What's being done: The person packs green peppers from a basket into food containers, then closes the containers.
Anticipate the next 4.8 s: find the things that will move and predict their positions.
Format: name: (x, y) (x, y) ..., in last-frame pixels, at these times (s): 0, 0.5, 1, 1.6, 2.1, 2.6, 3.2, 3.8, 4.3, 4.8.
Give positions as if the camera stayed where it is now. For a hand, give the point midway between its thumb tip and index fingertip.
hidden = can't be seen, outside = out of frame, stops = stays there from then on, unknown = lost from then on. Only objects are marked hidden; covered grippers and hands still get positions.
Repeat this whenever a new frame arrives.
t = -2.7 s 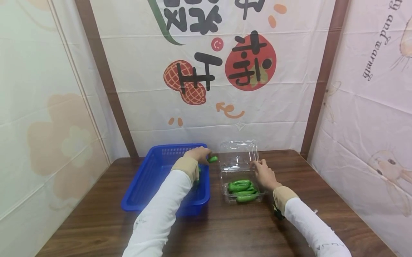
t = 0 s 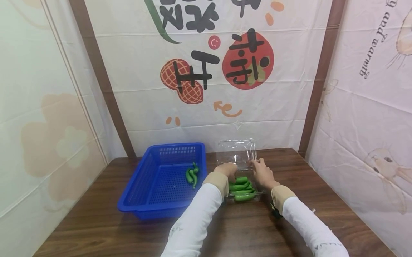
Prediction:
left hand: (225, 179) (224, 177) (224, 170) (207, 161) (189, 161) (183, 169) (183, 174) (177, 180) (177, 181) (178, 177)

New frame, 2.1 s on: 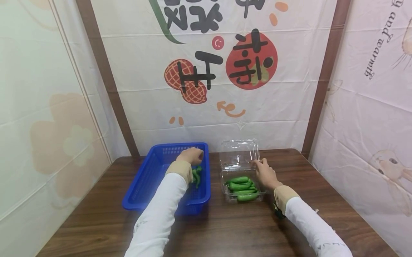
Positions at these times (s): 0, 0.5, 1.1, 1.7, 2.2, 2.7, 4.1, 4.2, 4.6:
green pepper: (192, 177) (192, 177) (192, 177) (190, 181) (191, 179) (191, 174) (204, 156) (205, 156) (212, 155)
left hand: (192, 161) (187, 168) (186, 174) (181, 180) (180, 180) (181, 176) (194, 158) (195, 158) (202, 157)

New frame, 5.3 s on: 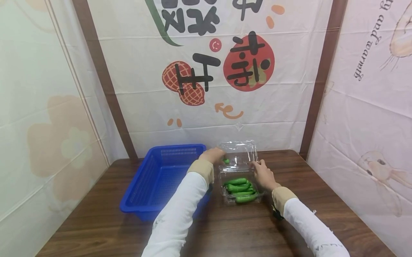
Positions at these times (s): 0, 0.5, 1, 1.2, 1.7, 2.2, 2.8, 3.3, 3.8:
green pepper: (226, 161) (234, 167) (241, 173) (243, 176) (244, 181) (243, 182) (239, 182) stops
left hand: (217, 163) (225, 168) (230, 174) (232, 177) (232, 181) (233, 181) (228, 175) (219, 167) (207, 160)

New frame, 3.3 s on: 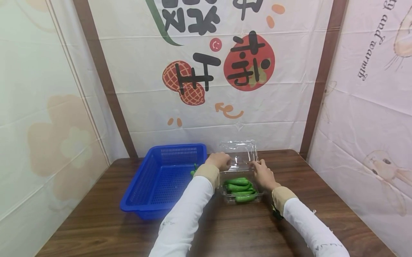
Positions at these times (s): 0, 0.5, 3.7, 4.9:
left hand: (219, 167) (207, 160) (180, 170) unknown

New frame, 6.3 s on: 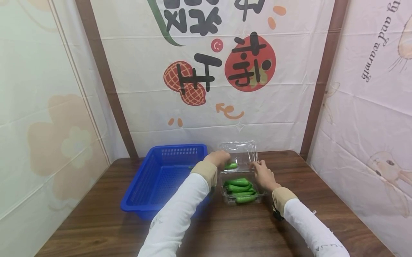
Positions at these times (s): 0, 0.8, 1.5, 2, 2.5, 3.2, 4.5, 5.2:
curved green pepper: (231, 166) (238, 176) (243, 178) (243, 179) (238, 179) stops
left hand: (214, 167) (224, 179) (226, 184) (226, 184) (223, 173) (203, 155) (190, 174) (191, 175)

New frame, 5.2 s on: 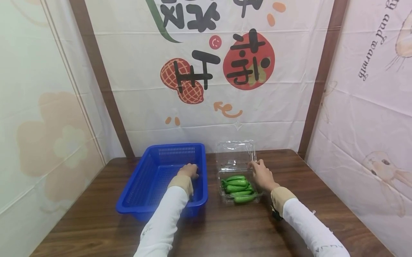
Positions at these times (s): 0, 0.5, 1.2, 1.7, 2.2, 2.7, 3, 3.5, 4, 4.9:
slender green pepper: (196, 176) (197, 176) (197, 175) (194, 169) (191, 162) (189, 155) (193, 152) (206, 156) (227, 160) (243, 181)
left hand: (189, 174) (189, 175) (189, 173) (187, 172) (184, 164) (177, 162) (182, 157) (191, 157) (210, 162) (228, 187)

